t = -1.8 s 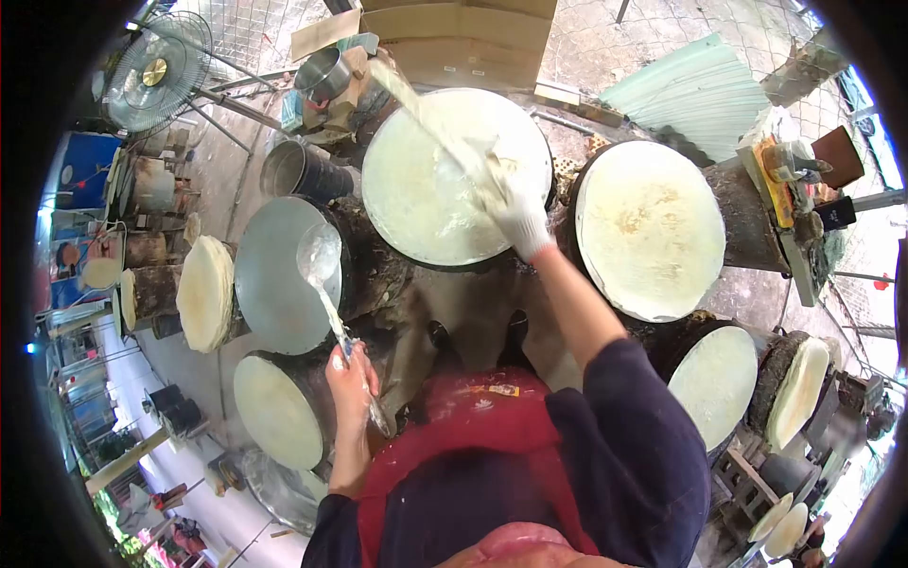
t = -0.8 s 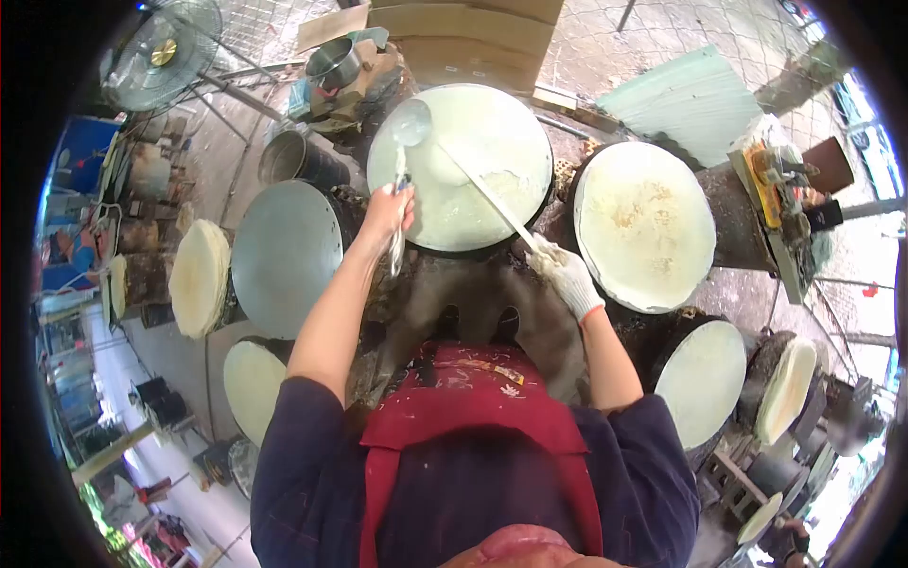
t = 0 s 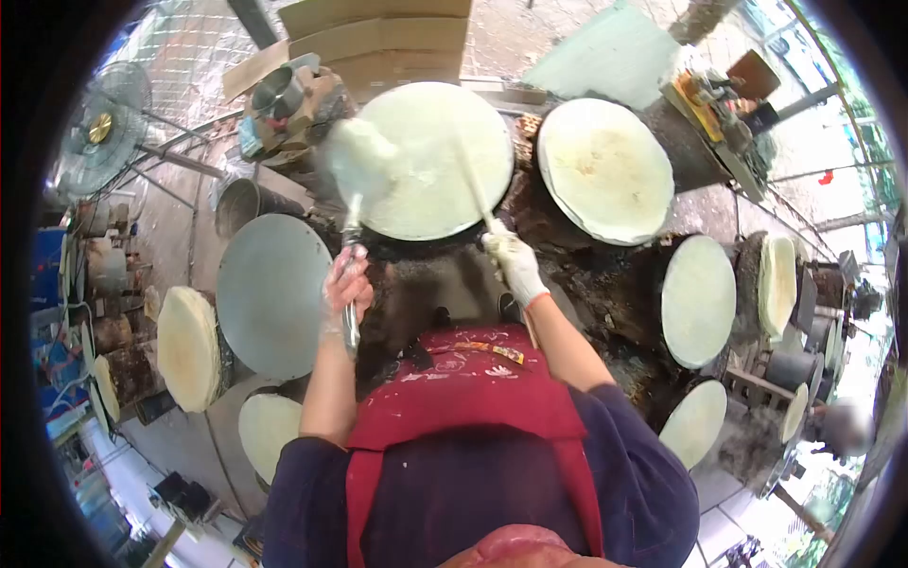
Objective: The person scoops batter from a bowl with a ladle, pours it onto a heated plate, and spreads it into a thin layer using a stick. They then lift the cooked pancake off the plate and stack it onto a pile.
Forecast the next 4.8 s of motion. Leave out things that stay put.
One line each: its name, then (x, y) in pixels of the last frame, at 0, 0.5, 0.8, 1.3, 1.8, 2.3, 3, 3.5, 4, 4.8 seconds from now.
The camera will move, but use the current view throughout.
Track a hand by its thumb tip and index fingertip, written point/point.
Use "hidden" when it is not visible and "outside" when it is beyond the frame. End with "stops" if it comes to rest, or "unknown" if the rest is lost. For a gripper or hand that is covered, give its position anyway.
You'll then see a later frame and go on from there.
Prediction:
metal ladle: (352, 227) (458, 232) (458, 280) (362, 515) outside outside outside outside outside outside
long flat wooden stick: (490, 220) (683, 215) (683, 179) (401, 125) (189, 501) (125, 474) (193, 422) (272, 406) (257, 393) (336, 509)
thin round pancake with browned centre: (606, 170) (606, 170) (615, 171) (599, 150) (277, 395) (153, 385) (186, 347) stops
left hand: (342, 251)/(352, 248) (433, 262)/(465, 257) (441, 325)/(473, 309) (377, 528)/(388, 521) outside outside outside outside outside outside
right hand: (484, 240)/(481, 239) (669, 227)/(673, 219) (670, 198)/(675, 189) (532, 184)/(516, 144) (231, 504)/(215, 489) (125, 463)/(118, 458) (195, 408)/(184, 405) (314, 424)/(305, 411) (289, 409)/(287, 391) (350, 525)/(352, 506)

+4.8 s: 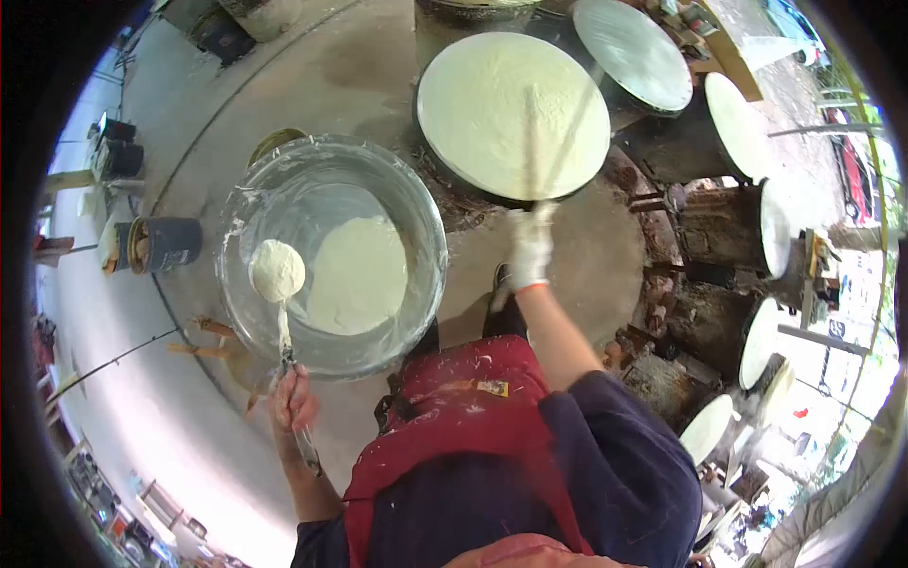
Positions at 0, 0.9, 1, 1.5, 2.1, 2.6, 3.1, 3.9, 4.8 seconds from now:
metal ladle: (287, 344) (368, 293) (367, 319) (405, 425) (300, 415) (711, 196) (831, 199) (810, 199) (798, 184)
long flat wooden stick: (533, 177) (469, 318) (466, 336) (483, 415) (594, 280) (711, 240) (780, 273) (793, 245) (794, 262)
left hand: (287, 374)/(300, 371) (366, 307)/(361, 314) (368, 328)/(366, 344) (396, 438)/(416, 443) (311, 413)/(335, 406) (697, 197)/(710, 217) (830, 198)/(826, 208) (804, 205)/(803, 202) (796, 193)/(796, 195)
right hand: (515, 214)/(547, 199) (493, 369)/(499, 347) (497, 389)/(502, 365) (539, 454)/(530, 437) (620, 342)/(618, 317) (712, 289)/(709, 276) (771, 287)/(773, 286) (788, 252)/(786, 251) (793, 274)/(791, 273)

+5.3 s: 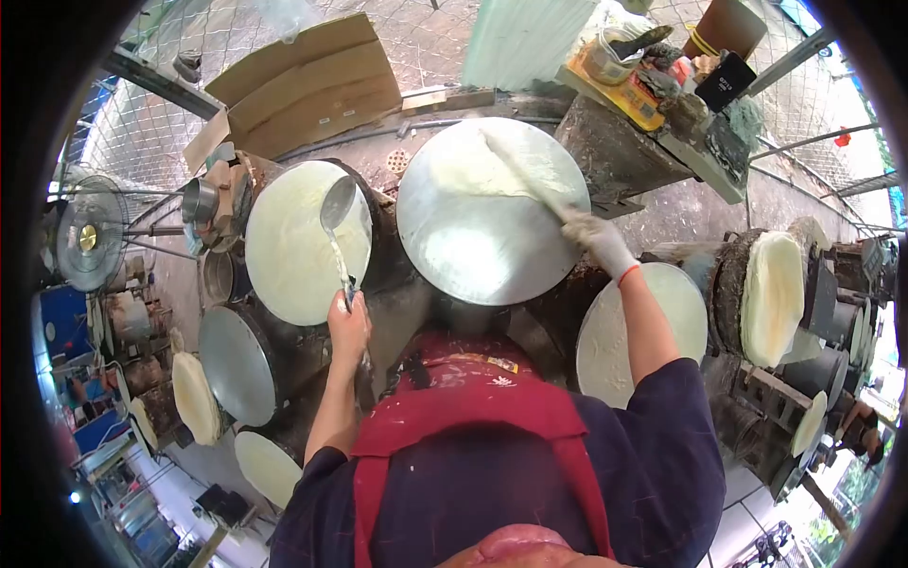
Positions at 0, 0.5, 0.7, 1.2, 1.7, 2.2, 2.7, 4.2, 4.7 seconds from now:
metal ladle: (345, 277) (359, 244) (383, 207) (412, 306) (287, 296) (301, 325) (349, 340) (474, 245) (434, 269)
long flat wooden stick: (542, 192) (503, 213) (535, 187) (530, 283) (430, 279) (498, 289) (534, 272) (498, 304) (533, 311)
left hand: (359, 291)/(359, 303) (368, 263)/(363, 268) (381, 235)/(373, 237) (394, 343)/(387, 340) (295, 325)/(298, 327) (316, 346)/(316, 353) (363, 361)/(366, 366) (482, 258)/(477, 264) (419, 275)/(408, 283)
right hand: (567, 231)/(564, 222) (546, 245)/(538, 232) (569, 223)/(565, 210) (555, 315)/(551, 297) (419, 297)/(430, 302) (494, 319)/(496, 324) (536, 309)/(537, 312) (489, 339)/(488, 327) (532, 336)/(534, 324)

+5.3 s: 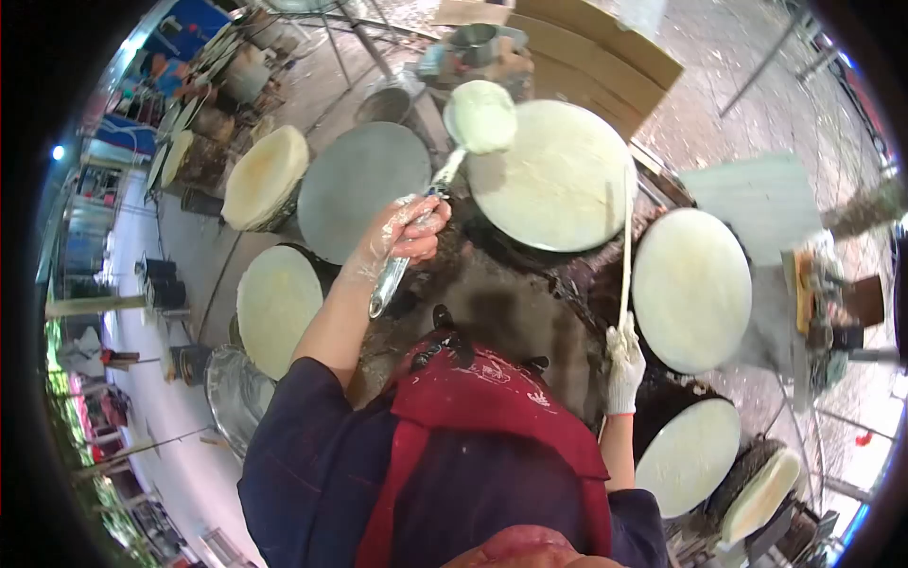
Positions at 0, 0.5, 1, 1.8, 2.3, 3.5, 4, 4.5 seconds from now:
metal ladle: (443, 177) (331, 176) (278, 212) (261, 271) (270, 280) (276, 280) (249, 330) (260, 312)
long flat wooden stick: (626, 277) (391, 179) (355, 183) (350, 185) (360, 159) (321, 239) (361, 252) (371, 237)
left hand: (431, 197)/(445, 217) (337, 185)/(328, 189) (279, 227)/(281, 233) (274, 279)/(278, 286) (282, 287)/(286, 293) (278, 309)/(277, 311) (259, 346)/(261, 351) (274, 326)/(278, 331)
right hand: (616, 335)/(628, 317) (399, 213)/(412, 206) (374, 205)/(380, 200) (375, 191)/(378, 186) (376, 162)/(374, 159) (321, 255)/(329, 260) (354, 261)/(357, 271) (381, 258)/(397, 259)

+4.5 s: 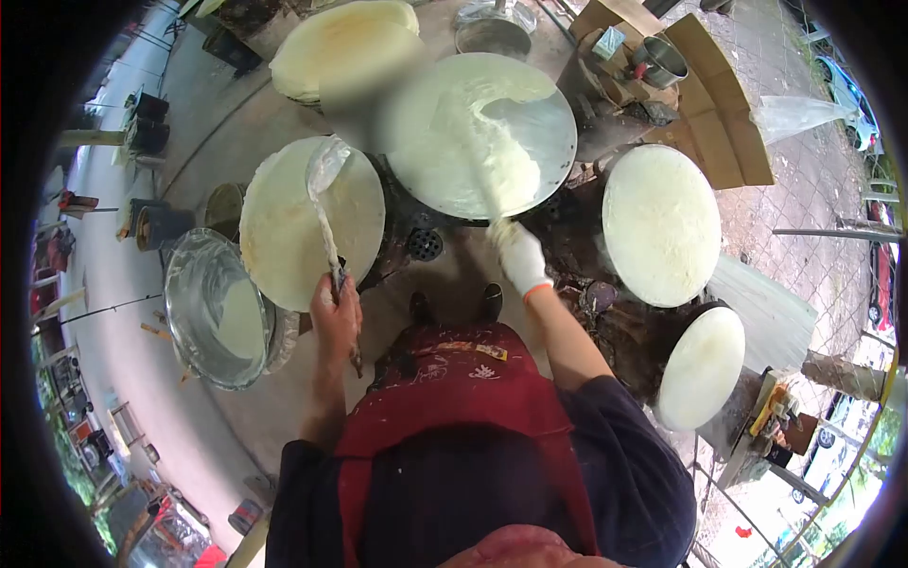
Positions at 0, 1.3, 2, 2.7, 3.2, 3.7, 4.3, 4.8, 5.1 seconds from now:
metal ladle: (331, 248) (403, 227) (458, 109) (439, 182) (280, 314) (195, 432) (195, 437) (194, 415) (193, 411)
long flat wooden stick: (491, 199) (559, 202) (550, 181) (507, 206) (493, 236) (228, 298) (207, 240) (237, 190) (232, 205)
thin round pale pancake: (312, 223) (312, 223) (312, 223) (312, 223) (312, 223) (312, 223) (310, 225) (334, 220) (325, 228)
left hand: (350, 276)/(353, 285) (420, 262)/(420, 268) (463, 127)/(457, 141) (440, 184)/(442, 191) (280, 327)/(292, 329) (198, 444)/(207, 440) (200, 451)/(204, 447) (201, 433)/(199, 427) (202, 431)/(200, 424)
right hand: (497, 232)/(506, 237) (565, 217)/(555, 223) (579, 212)/(565, 207) (526, 229)/(515, 236) (517, 269)/(516, 256) (248, 338)/(252, 291) (242, 257)/(237, 235) (251, 180)/(244, 173) (249, 182)/(238, 173)

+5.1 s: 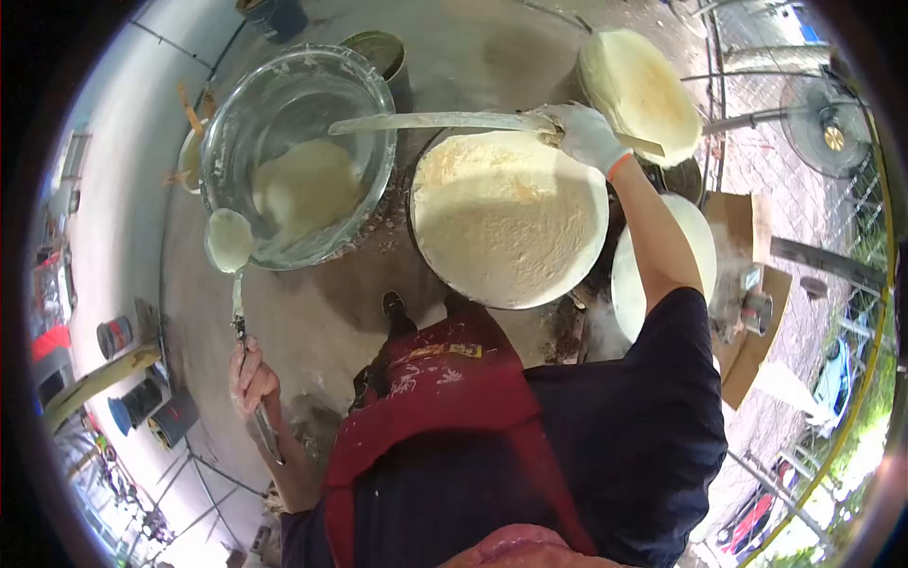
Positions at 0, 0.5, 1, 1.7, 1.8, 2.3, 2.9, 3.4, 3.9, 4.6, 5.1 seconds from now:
metal ladle: (238, 315) (243, 306) (287, 256) (281, 235) (267, 229) (294, 193) (266, 280) (89, 277) (163, 174) (563, 229) (436, 158)
long flat wooden stick: (497, 122) (582, 105) (742, 28) (621, 101) (619, 92) (330, 240) (280, 359) (259, 373) (415, 324) (578, 275) (576, 262)
thin round pale pancake: (509, 217) (560, 215) (709, 73) (644, 94) stops
left hand: (236, 350)/(247, 346) (235, 333)/(251, 331) (275, 294)/(296, 282) (267, 269)/(274, 274) (253, 259)/(262, 264) (283, 201)/(286, 201) (262, 277)/(267, 287) (89, 287)/(102, 292) (164, 193)/(175, 208) (571, 249)/(557, 252) (423, 197)/(421, 203)
right hand: (548, 137)/(541, 111) (654, 170)/(663, 135) (783, 78)/(777, 54) (644, 132)/(654, 110) (642, 132)/(656, 107) (328, 252)/(331, 263) (280, 362)/(278, 362) (273, 454)/(284, 420) (378, 392)/(402, 367) (556, 331)/(573, 317) (555, 298)/(556, 291)

